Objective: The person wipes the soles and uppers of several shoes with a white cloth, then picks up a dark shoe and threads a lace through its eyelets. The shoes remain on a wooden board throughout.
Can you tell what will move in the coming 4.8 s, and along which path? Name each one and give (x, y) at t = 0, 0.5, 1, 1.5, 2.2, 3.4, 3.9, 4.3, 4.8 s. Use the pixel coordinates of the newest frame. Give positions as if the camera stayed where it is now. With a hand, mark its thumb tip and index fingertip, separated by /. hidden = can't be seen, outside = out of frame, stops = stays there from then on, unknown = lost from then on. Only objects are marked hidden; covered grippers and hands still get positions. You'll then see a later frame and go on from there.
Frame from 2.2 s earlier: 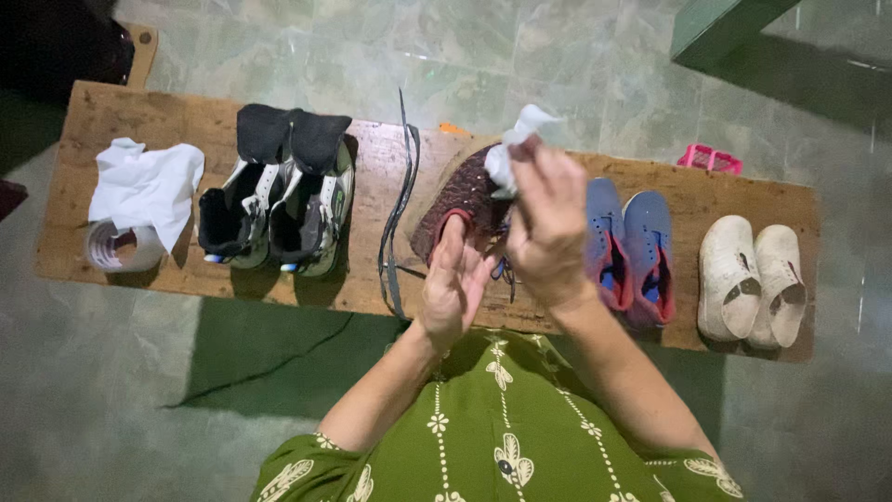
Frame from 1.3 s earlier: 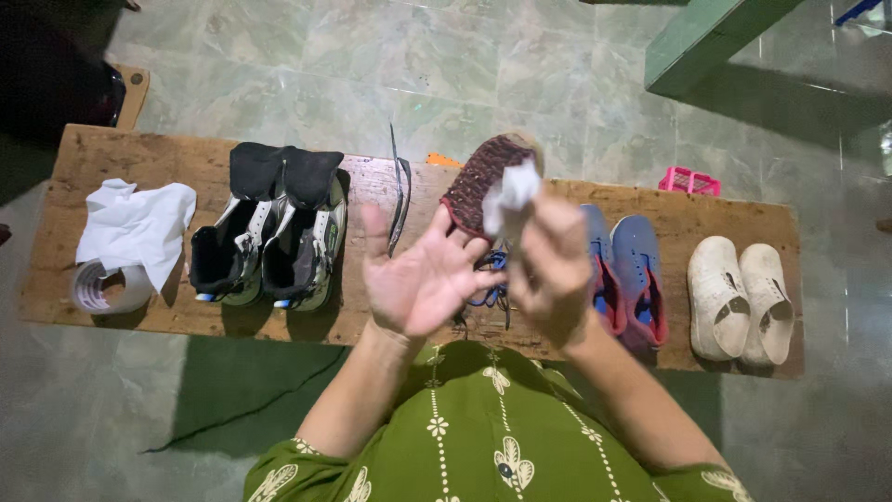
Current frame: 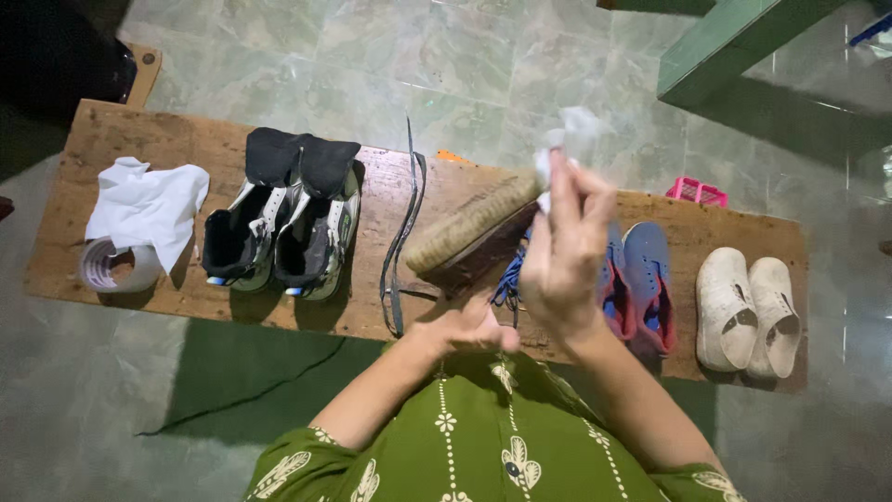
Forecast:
white wiping cloth: (564, 146) (514, 178) (586, 154) (574, 152) (571, 184) (460, 267) (450, 293) (373, 314) (443, 240)
small maroon knit shoe: (474, 233) (454, 231) (462, 219) (476, 212) (453, 219) (434, 294) (417, 284) (438, 255) (390, 264)
left hand: (506, 328)/(504, 298) (506, 304)/(518, 262) (504, 315)/(473, 235) (506, 314)/(480, 240) (474, 255)/(450, 222) (421, 281)/(397, 272) (378, 268)/(424, 245) (388, 255)/(407, 253) (349, 241)/(361, 253)
right hand: (551, 210)/(552, 161) (519, 222)/(498, 170) (597, 203)/(570, 172) (588, 197)/(579, 172) (570, 240)/(566, 206) (485, 290)/(463, 273) (468, 311)/(460, 302) (434, 331)/(420, 317) (478, 276)/(461, 253)

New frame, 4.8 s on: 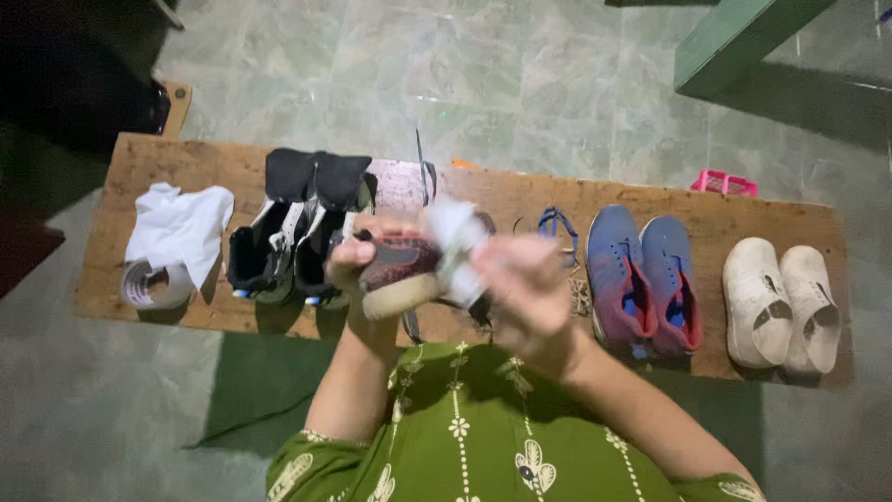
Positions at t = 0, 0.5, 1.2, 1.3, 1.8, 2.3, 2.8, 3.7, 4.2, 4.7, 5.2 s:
white wiping cloth: (457, 248) (453, 247) (558, 192) (553, 195) (516, 220) (480, 259) (490, 264) (552, 152) (544, 209) (552, 253) (568, 251)
small maroon knit shoe: (407, 273) (444, 285) (497, 250) (497, 246) (504, 249) (491, 233) (487, 221) (462, 226) (456, 228) (439, 228) (449, 223)
left hand: (367, 253)/(379, 263) (357, 270)/(379, 277) (424, 298)/(441, 234) (436, 299)/(441, 233) (468, 309)/(452, 238) (419, 275)/(448, 232) (411, 251)/(459, 237) (398, 246)/(457, 237) (401, 233)/(425, 232) (443, 254)/(420, 252) (480, 295)/(483, 277)
right hand: (493, 282)/(475, 260) (508, 266)/(470, 266) (580, 236)/(580, 203) (560, 247)/(560, 220) (512, 257)/(502, 237) (499, 292)/(494, 273) (496, 307)/(484, 289) (574, 204)/(559, 166) (555, 212)/(551, 213) (569, 253)/(562, 256) (588, 255)/(579, 248)

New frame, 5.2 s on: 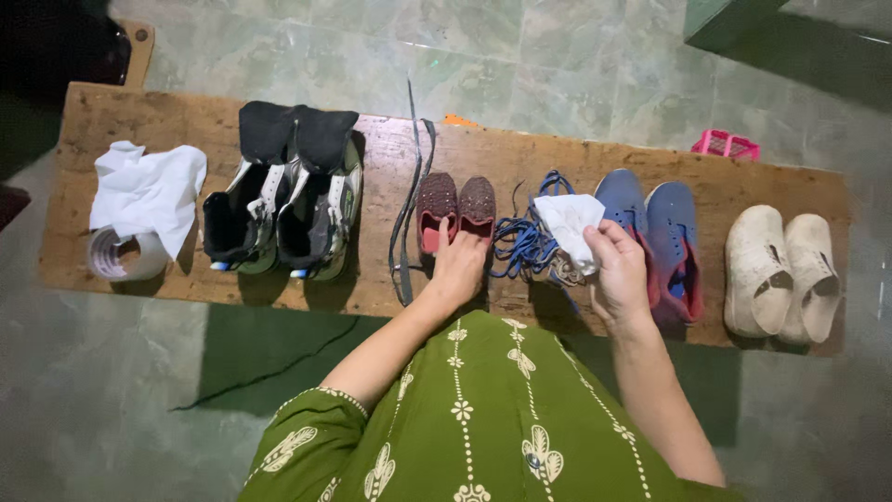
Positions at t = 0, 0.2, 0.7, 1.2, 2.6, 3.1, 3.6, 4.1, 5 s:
white wiping cloth: (569, 226) (565, 237) (553, 204) (544, 177) (509, 236) (564, 179) (525, 127) (451, 212) (513, 134)
small maroon knit shoe: (477, 209) (490, 206) (522, 223) (519, 253) (476, 270) (456, 238) (471, 277) (473, 302) (453, 274)
left hand: (475, 269)/(479, 250) (472, 258)/(485, 246) (474, 282)/(488, 267) (431, 204)/(474, 200) (443, 204)/(459, 136) (437, 210)/(451, 182) (446, 255)/(461, 233) (417, 238)/(459, 223) (411, 218)/(451, 229)
right hand: (590, 230)/(581, 223) (582, 240)/(602, 206) (503, 247)/(530, 207) (513, 225)/(521, 208) (535, 259)/(500, 228) (560, 231)/(589, 192) (539, 175)/(536, 154) (509, 205)/(499, 199) (513, 158)/(515, 166)

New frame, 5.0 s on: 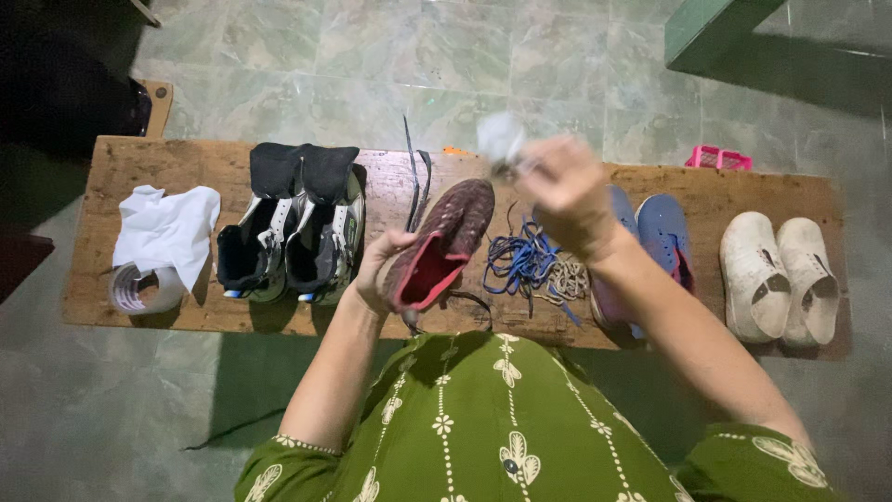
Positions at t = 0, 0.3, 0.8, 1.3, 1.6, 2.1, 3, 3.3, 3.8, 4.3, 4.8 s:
white wiping cloth: (502, 144) (423, 232) (456, 240) (489, 183) (442, 263) (438, 238) (462, 227) (449, 171) (433, 191) (424, 268) (460, 240)
small maroon knit shoe: (440, 247) (445, 244) (438, 228) (434, 232) (439, 217) (445, 200) (407, 189) (388, 185) (388, 187) (441, 202) (448, 229)
left hand: (413, 229)/(452, 238) (423, 226)/(459, 240) (401, 218)/(452, 216) (413, 222)/(474, 222) (400, 211)/(466, 209) (410, 195)/(443, 204) (383, 191)/(416, 174) (390, 204)/(425, 182) (406, 224)/(358, 194) (420, 195)/(461, 182) (421, 211)/(468, 207)
right hand: (503, 165)/(506, 172) (483, 248)/(455, 239) (471, 245)/(466, 235) (507, 202)/(485, 190) (479, 242)/(469, 235) (463, 257)/(459, 251) (465, 252)/(454, 242) (465, 224)/(450, 199) (454, 257)/(445, 230) (463, 286)/(464, 285) (484, 224)/(483, 219)

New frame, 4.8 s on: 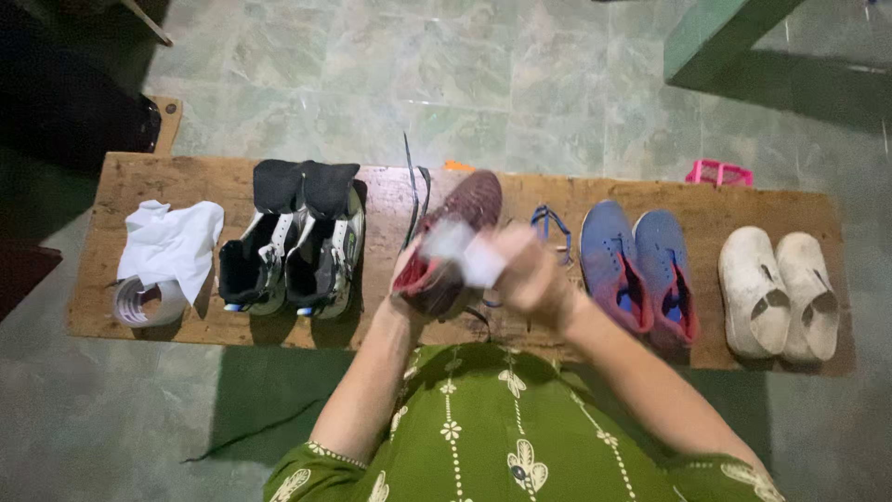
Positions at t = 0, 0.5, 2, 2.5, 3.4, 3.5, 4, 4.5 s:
white wiping cloth: (460, 251) (642, 251) (746, 291) (744, 270) (788, 135) (758, 177) (738, 246) (755, 219)
small maroon knit shoe: (449, 240) (473, 232) (415, 251) stops
blue and red sneaker: (613, 268) (613, 268) (627, 232) (756, 215) (841, 207) (851, 207) outside outside
left hand: (422, 222)/(469, 218) (474, 244)/(446, 216) (556, 241)/(565, 239) (570, 238)/(615, 220) (572, 215)/(635, 200) (576, 214)/(636, 196) (591, 216)/(656, 200) (628, 225)/(678, 211)
right hand: (484, 235)/(483, 230) (634, 276)/(637, 254) (743, 307)/(741, 289) (744, 290)/(740, 269) (771, 204)/(775, 188) (749, 223)/(748, 211) (741, 254)/(747, 258) (752, 257)/(752, 230)

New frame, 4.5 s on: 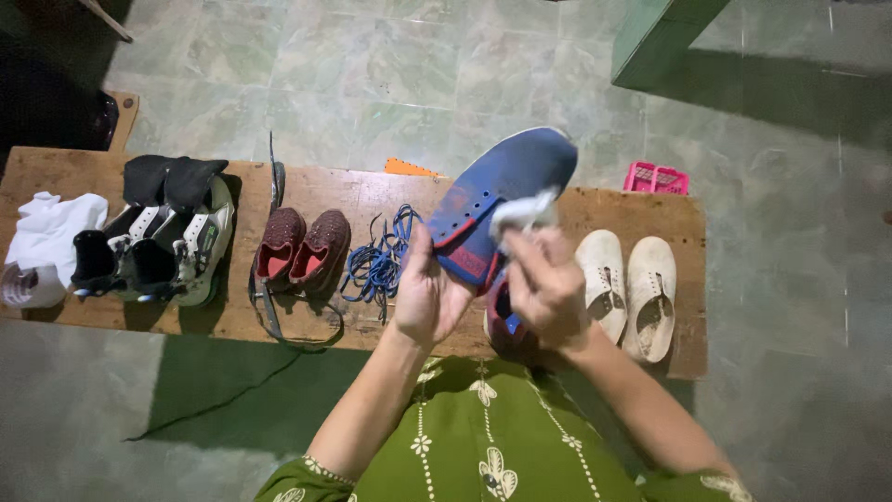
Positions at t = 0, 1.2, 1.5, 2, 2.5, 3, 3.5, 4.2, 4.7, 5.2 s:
white wiping cloth: (524, 216) (517, 210) (502, 221) (571, 174) (527, 231) (500, 208) (519, 301) (495, 181) (534, 180) (546, 148)
blue and red sneaker: (499, 202) (477, 251) (479, 252) (481, 246) (490, 269) (488, 281) (465, 257) (484, 269) (462, 211) (498, 204)
left hand: (415, 222)/(478, 209) (515, 304)/(506, 297) (510, 301)/(508, 274) (512, 298)/(514, 284) (485, 284)/(464, 269) (469, 296)/(451, 274) (444, 268)/(447, 260) (477, 288)/(454, 270) (460, 217)/(469, 223) (433, 183)/(476, 188)
right hand: (530, 254)/(514, 227) (522, 255)/(506, 239) (513, 264)/(513, 265) (583, 205)/(559, 202) (552, 277)/(529, 259) (530, 221)/(514, 221) (547, 313)/(520, 308) (513, 239)/(496, 215) (545, 235)/(518, 215) (535, 209)/(520, 183)

